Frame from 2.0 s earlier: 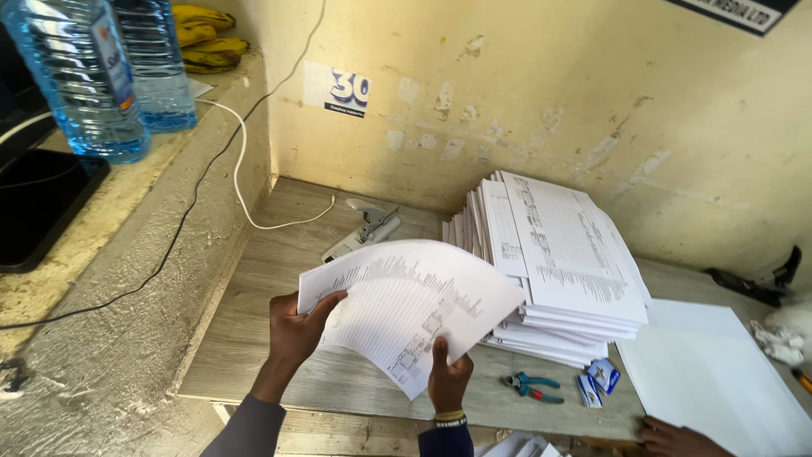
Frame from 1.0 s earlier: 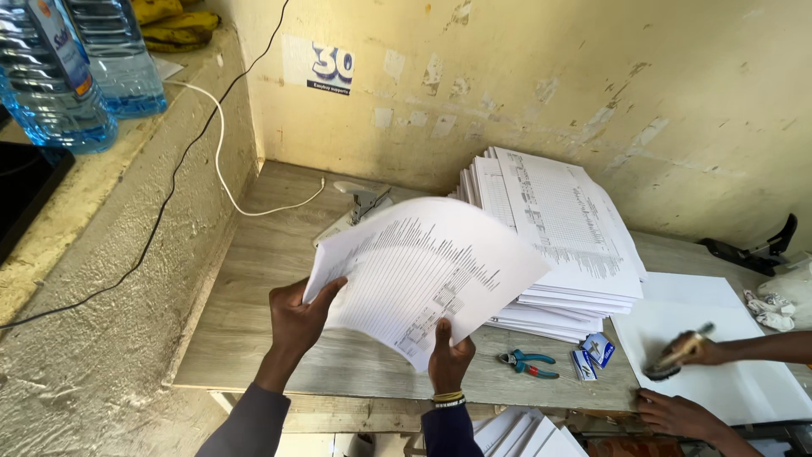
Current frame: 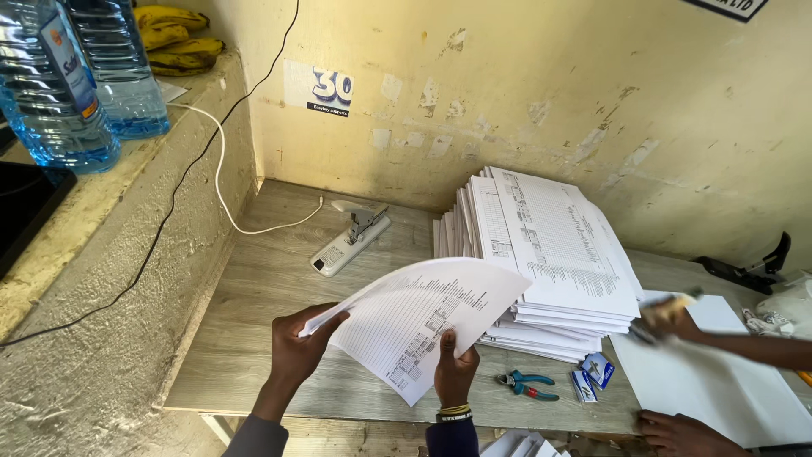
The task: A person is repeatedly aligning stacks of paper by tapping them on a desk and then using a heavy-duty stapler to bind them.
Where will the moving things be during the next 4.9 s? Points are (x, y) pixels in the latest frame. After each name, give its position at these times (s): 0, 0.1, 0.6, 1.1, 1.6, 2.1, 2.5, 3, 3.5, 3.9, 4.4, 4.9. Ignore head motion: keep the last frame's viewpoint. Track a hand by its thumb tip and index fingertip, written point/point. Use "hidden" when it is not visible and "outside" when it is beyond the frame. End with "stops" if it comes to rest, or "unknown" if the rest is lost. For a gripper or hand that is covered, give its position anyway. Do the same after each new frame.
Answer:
sheaf of printed forms: (419, 317) (416, 305) (402, 309) (417, 309) (412, 308) (392, 309) (390, 311) (384, 311) (371, 313) (369, 325) (357, 325) (371, 313)
left hand: (345, 316)/(343, 308) (344, 306)/(344, 314) (324, 329)/(322, 330) (338, 321)/(335, 313) (335, 330)/(332, 332) (331, 286)/(323, 288) (327, 258)/(326, 254) (408, 303)/(412, 265) (397, 289)/(397, 275) (315, 294)/(302, 289) (288, 336)/(274, 330) (298, 319)/(288, 320)
right hand: (448, 332)/(442, 342) (448, 332)/(441, 336) (429, 345)/(425, 348) (437, 341)/(435, 348) (434, 343)/(429, 358) (431, 350)/(425, 351) (430, 350)/(422, 355) (426, 348)/(416, 345) (427, 362)/(426, 355) (486, 355)/(490, 334) (452, 351)/(452, 354) (461, 344)/(455, 344)

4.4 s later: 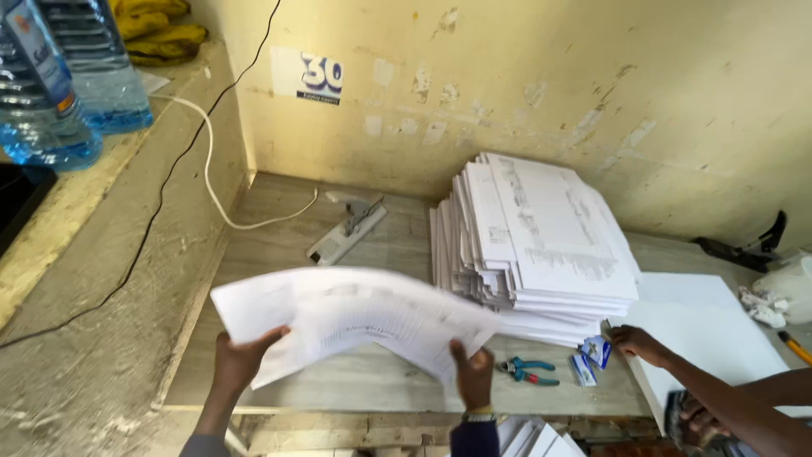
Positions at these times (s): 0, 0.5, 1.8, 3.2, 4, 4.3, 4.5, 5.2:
sheaf of printed forms: (355, 317) (370, 305) (373, 297) (377, 324) (374, 332) (373, 324) (375, 315) (369, 328)
left hand: (286, 330)/(273, 325) (296, 313)/(286, 314) (299, 280)/(282, 299) (294, 317)/(260, 311) (295, 330)/(272, 304) (293, 317)/(240, 309) (293, 307)/(246, 299) (293, 322)/(283, 322)
right hand: (452, 340)/(452, 342) (460, 333)/(454, 333) (467, 326)/(465, 320) (454, 344)/(463, 332) (459, 346)/(466, 330) (460, 343)/(463, 331) (468, 339)/(470, 323) (481, 324)/(485, 321)

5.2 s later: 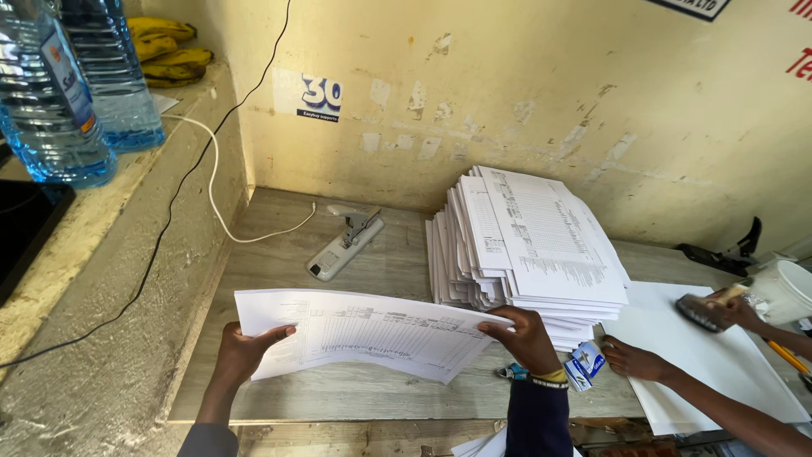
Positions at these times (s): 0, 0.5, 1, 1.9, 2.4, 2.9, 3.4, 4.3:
sheaf of printed forms: (370, 333) (337, 324) (348, 281) (401, 293) (398, 298) (395, 307) (396, 312) (378, 319)
left hand: (296, 328)/(286, 329) (298, 326)/(282, 334) (269, 329)/(215, 319) (343, 301)/(338, 303) (339, 315)/(328, 337) (333, 335)/(328, 332) (341, 300)/(335, 298) (386, 299)/(385, 260)
right hand: (479, 325)/(482, 323) (359, 302)/(370, 291) (415, 278)/(416, 267) (446, 317)/(445, 326) (433, 330)/(429, 342) (421, 350)/(418, 357) (422, 347)/(418, 352) (417, 346)/(414, 342)

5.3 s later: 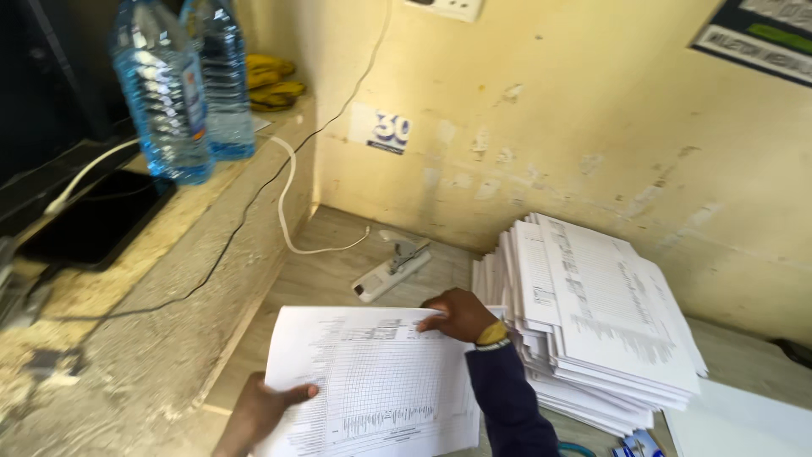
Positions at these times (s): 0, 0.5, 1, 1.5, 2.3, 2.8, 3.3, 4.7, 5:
sheaf of printed forms: (370, 383) (304, 403) (321, 361) (323, 348) (324, 389) (323, 396) (322, 393) (321, 391) (313, 392)
grey heavy-duty stapler: (392, 267) (392, 267) (392, 267) (398, 261) (422, 317) (433, 329) (436, 332) (435, 321) (430, 326)
left hand: (319, 391)/(304, 386) (272, 440)/outside (299, 392)/(274, 426) (297, 380)/(277, 405) (282, 421)/outside (282, 424)/outside (286, 426)/outside (289, 427)/(270, 446) (288, 429)/(274, 435)
right hand: (415, 329)/(427, 323) (314, 341)/(314, 322) (323, 277)/(316, 270) (392, 256)/(385, 253) (429, 326)/(418, 322) (437, 337)/(425, 335) (443, 347)/(430, 342) (397, 345)/(393, 357) (404, 358)/(390, 364)

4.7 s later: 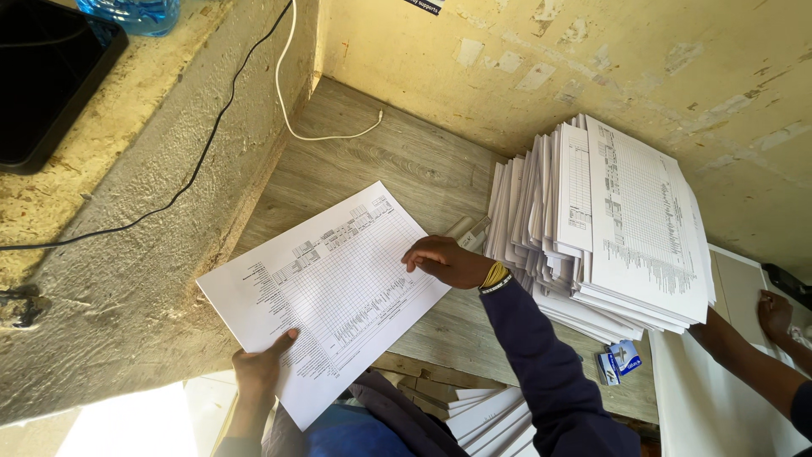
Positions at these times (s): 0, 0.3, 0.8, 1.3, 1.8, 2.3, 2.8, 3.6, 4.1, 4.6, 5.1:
sheaf of printed forms: (330, 294) (322, 295) (323, 291) (327, 310) (341, 320) (340, 321) (335, 318) (329, 327) (341, 343) stops
grey heavy-duty stapler: (464, 241) (455, 243) (455, 253) (448, 259) (446, 255) (438, 252) (455, 241) (437, 252) (430, 241) (434, 240) (437, 238)
left hand: (298, 329)/(279, 342) (297, 331)/(282, 332) (295, 327)/(268, 335) (292, 344)/(257, 364) (308, 354)/(286, 352) (305, 353)/(284, 354) (306, 350)/(273, 356) (290, 361)/(275, 358) (299, 368)/(286, 371) (304, 368)/(272, 383) (300, 360)/(278, 376)
right hand: (417, 261)/(410, 270) (420, 270)/(405, 275) (401, 281)/(400, 289) (437, 227)/(435, 246) (438, 229)/(434, 244) (432, 234)/(429, 250) (411, 249)/(409, 262) (428, 210)/(427, 229) (423, 206)/(418, 221) (420, 212)/(416, 225) (424, 213)/(420, 224)

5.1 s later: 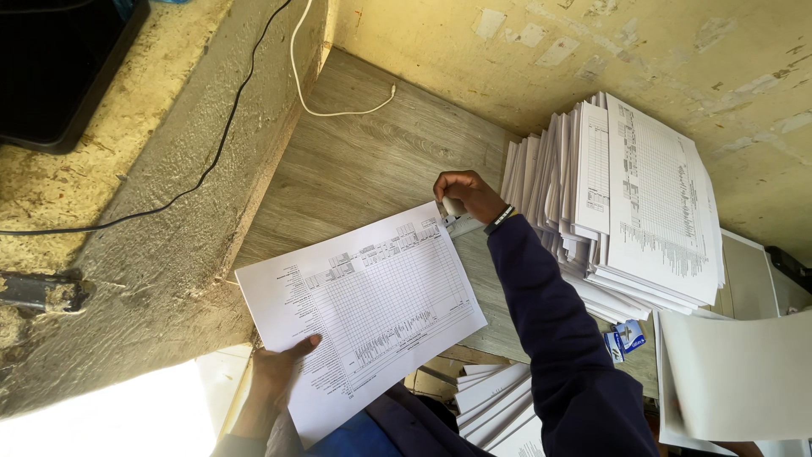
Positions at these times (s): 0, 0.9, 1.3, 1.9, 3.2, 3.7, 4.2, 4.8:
sheaf of printed forms: (362, 315) (359, 316) (356, 298) (356, 309) (340, 317) (337, 307) (389, 288) (403, 329)
grey heavy-duty stapler: (455, 217) (427, 215) (443, 187) (451, 221) (449, 229) (448, 201) (463, 173) (463, 173)
left hand: (320, 336)/(298, 351) (315, 328)/(302, 319) (317, 325)/(301, 323) (312, 326)/(298, 322) (297, 338)/(268, 349) (293, 338)/(275, 334) (347, 346)/(348, 341) (340, 330)/(348, 339)
right hand: (443, 192)/(440, 203) (409, 197)/(409, 214) (404, 212)/(396, 213) (439, 181)/(433, 191) (451, 176)/(447, 176) (471, 207)/(464, 206) (458, 348)/(430, 355) (447, 387)/(439, 369)

